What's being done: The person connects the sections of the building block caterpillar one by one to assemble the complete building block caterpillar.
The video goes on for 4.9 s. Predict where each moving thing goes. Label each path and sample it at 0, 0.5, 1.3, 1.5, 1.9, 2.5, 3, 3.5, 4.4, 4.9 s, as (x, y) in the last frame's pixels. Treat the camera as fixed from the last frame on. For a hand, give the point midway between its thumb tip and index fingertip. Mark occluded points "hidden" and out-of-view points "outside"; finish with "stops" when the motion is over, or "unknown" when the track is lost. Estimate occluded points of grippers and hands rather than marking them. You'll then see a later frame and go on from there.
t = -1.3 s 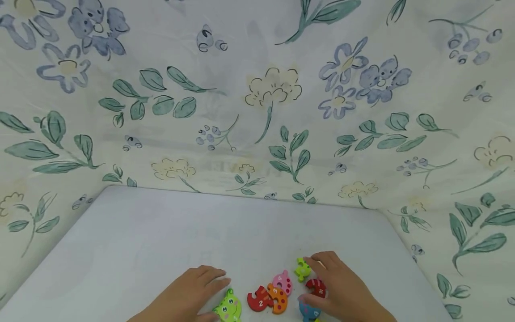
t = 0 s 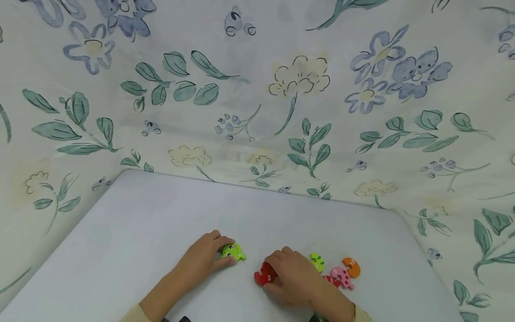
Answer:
red number 2 block: (265, 275) (252, 258) stops
orange block with red dots: (292, 292) (292, 292) (292, 292) (292, 292) (292, 292) (294, 288) (288, 275) (270, 257) (264, 256) (262, 261)
right hand: (260, 279) (245, 261) (243, 260) (248, 258) (276, 264) (284, 291) (279, 277) (261, 257) (257, 258) (254, 264)

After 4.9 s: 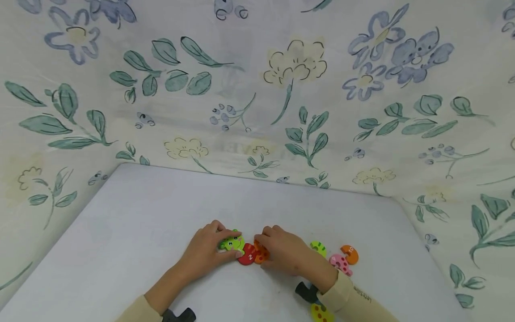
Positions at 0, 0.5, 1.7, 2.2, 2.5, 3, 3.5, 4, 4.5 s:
pink dotted number 4 block: hidden hidden (297, 262) (297, 263) (297, 263) (296, 263) (288, 257) (278, 247) (272, 242)
left hand: (236, 245) (236, 243) (230, 236) stops
right hand: (253, 255) (267, 250) (291, 266) (290, 266) (289, 266) (288, 266) (281, 261) (271, 250) (264, 245)

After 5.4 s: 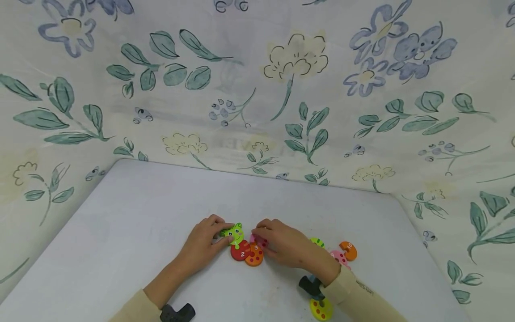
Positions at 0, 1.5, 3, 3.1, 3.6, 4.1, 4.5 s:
right hand: (251, 244) (251, 248) (302, 255) (304, 256) (313, 254) (312, 250) (311, 249)

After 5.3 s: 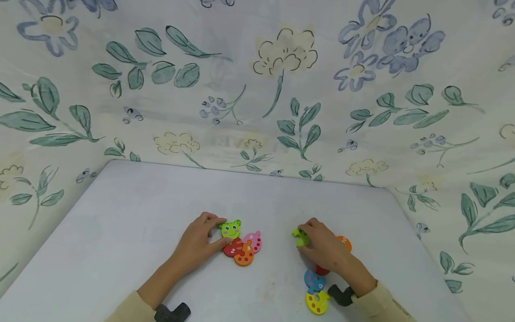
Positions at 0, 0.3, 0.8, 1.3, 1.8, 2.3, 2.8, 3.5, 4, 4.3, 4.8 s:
lime green striped block: (301, 237) (295, 236) (283, 233) (271, 233) (262, 232) stops
right hand: (294, 239) (288, 238) (277, 235) (264, 236) (256, 235) (254, 235) (255, 238) (286, 235) (304, 236) (312, 235) (323, 229)

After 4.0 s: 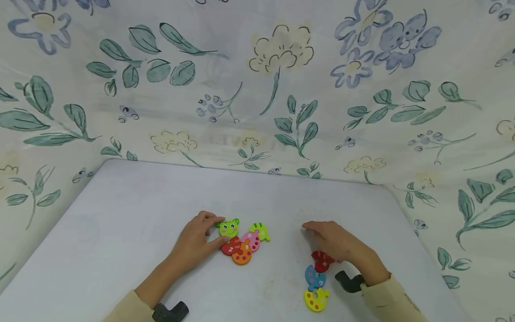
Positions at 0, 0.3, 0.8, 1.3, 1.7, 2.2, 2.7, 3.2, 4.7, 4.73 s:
blue dotted block: (315, 277) (315, 277) (315, 277) (315, 277) (315, 277) (315, 277) (298, 275) (296, 273) (287, 272) (287, 272)
right hand: (302, 233) (309, 233) (320, 227) (338, 218) (335, 227) (312, 259) (297, 265) (295, 275) (278, 275) (278, 275)

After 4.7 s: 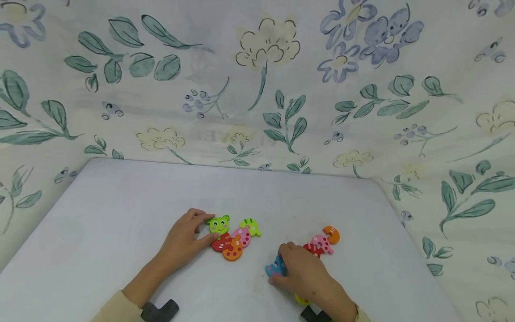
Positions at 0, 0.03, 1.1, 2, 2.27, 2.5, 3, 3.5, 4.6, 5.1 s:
blue dotted block: (278, 267) (278, 267) (275, 255) (267, 238) (265, 236) (263, 234) stops
right hand: (268, 271) (268, 270) (266, 257) (258, 239) (255, 237) (253, 236) (254, 235) (271, 240) (298, 288) (294, 290)

